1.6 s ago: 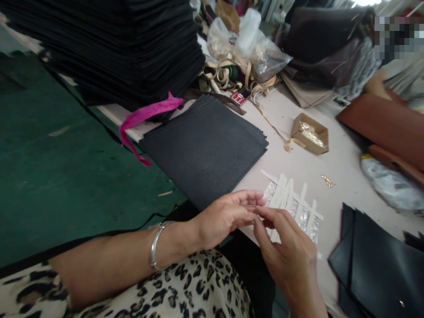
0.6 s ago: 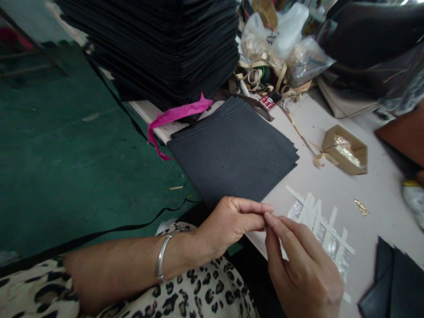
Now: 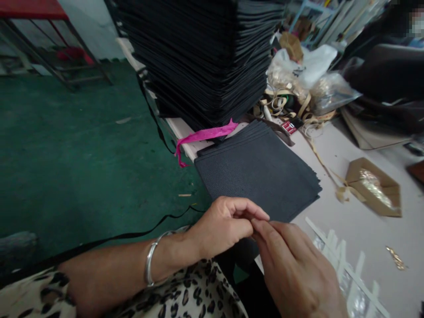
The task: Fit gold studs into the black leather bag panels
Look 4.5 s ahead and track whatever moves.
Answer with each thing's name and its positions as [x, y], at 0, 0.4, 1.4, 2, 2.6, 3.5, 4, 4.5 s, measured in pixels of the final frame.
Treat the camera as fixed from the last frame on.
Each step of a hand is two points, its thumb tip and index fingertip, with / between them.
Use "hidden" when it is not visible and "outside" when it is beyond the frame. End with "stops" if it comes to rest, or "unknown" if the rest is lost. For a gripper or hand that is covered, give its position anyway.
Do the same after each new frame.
black leather panel: [255, 178] [255, 178] [248, 191] [255, 192] [320, 250] stops
left hand: [256, 233]/[271, 223] [216, 200]/[219, 196] [237, 186]/[233, 203] [250, 220]/[252, 215] [299, 285]/[323, 276] [321, 308]/[327, 284] [319, 314]/[325, 284] [319, 310]/[320, 286]
right hand: [263, 240]/[253, 225] [248, 201]/[241, 198] [250, 191]/[249, 191] [258, 201]/[267, 205] unknown

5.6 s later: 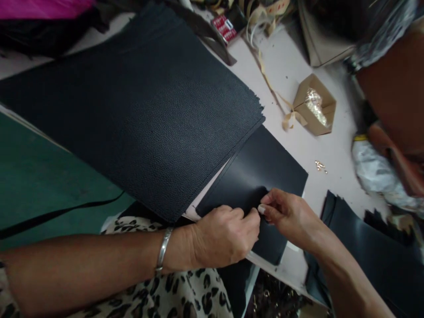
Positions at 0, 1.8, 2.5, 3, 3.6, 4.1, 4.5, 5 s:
black leather panel: [149, 115] [149, 115] [149, 115] [182, 155] [177, 158] [186, 155] [181, 158] [160, 161]
left hand: [258, 238]/[258, 221] [243, 211]/[266, 215] [56, 210]/[105, 194] outside/[54, 154] [2, 156]/[83, 151] outside/[14, 111] [23, 183]/[50, 158] [34, 157]/[73, 153]

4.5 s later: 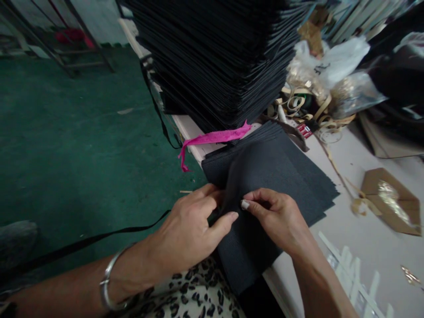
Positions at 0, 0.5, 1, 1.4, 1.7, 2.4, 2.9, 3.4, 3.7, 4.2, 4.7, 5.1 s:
black leather panel: [258, 208] [248, 206] [246, 207] [243, 210] [236, 190] [343, 283] [341, 277] stops
small gold stud: hidden hidden hidden hidden hidden hidden hidden hidden [403, 284] [343, 308] [340, 302] [337, 301]
left hand: [237, 214]/[238, 202] [232, 199]/[244, 201] [231, 199]/[243, 202] [236, 206]/[247, 203] unknown
right hand: [245, 202]/[243, 203] [252, 207]/[253, 209] [255, 208]/[257, 210] [253, 207]/[256, 210] [262, 209]/[269, 211] outside/[396, 309] outside/[418, 281] [423, 282]/outside [407, 287]/[396, 280] [349, 308]/[338, 303] [345, 304]/[339, 305] [343, 302]/[342, 301]

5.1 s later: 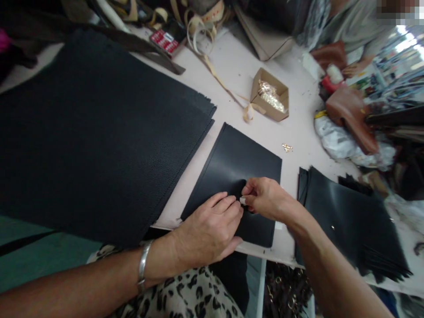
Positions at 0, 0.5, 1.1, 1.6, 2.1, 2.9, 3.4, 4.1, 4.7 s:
black leather panel: [237, 178] [238, 179] [335, 218] [332, 217] [323, 213] [316, 208] [318, 210] [322, 212] [327, 215]
stack of studded black leather panels: [335, 223] [335, 223] [335, 223] [326, 227] [321, 224] [319, 222] [325, 225] [337, 229] [349, 232]
small gold stud: [241, 201] [241, 195] [330, 224] [335, 231] [333, 230] [324, 223] [330, 227] [331, 226] [343, 228]
left hand: [242, 240]/[244, 212] [238, 230]/[247, 212] [308, 233]/[297, 206] [327, 238]/[314, 217] [329, 246]/[313, 216] [332, 223]/[317, 210] [339, 226]/[324, 216] [323, 230]/[313, 214] [335, 240]/[325, 227]
right hand: [245, 199]/[244, 199] [267, 188]/[277, 179] [369, 233]/[386, 224] [354, 226]/[357, 224] [346, 231]/[347, 228] [341, 233]/[331, 238] [339, 230]/[333, 234] [359, 248]/[341, 246] [335, 246]/[329, 237]

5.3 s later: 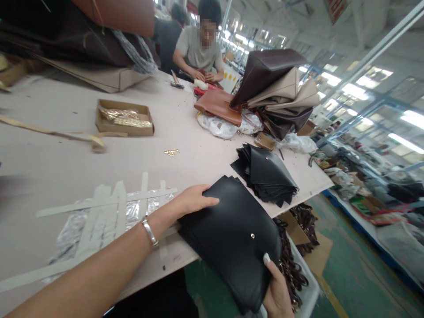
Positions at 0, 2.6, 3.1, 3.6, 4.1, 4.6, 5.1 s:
black leather panel: [233, 237] [270, 169] hidden hidden hidden hidden hidden
stack of studded black leather panels: [231, 242] [198, 149] stops
clear packet of gold studs: [125, 117] [125, 117] [125, 117] [125, 117] [125, 117] [131, 126] [130, 127]
left hand: [218, 202]/[215, 189] [208, 224]/[217, 220] unknown
right hand: [262, 257]/[258, 253] [288, 188]/[289, 193] [174, 187]/[187, 176] [149, 157]/[156, 154] [124, 126]/[131, 124] [120, 116]/[126, 114] [128, 133]/[133, 123]

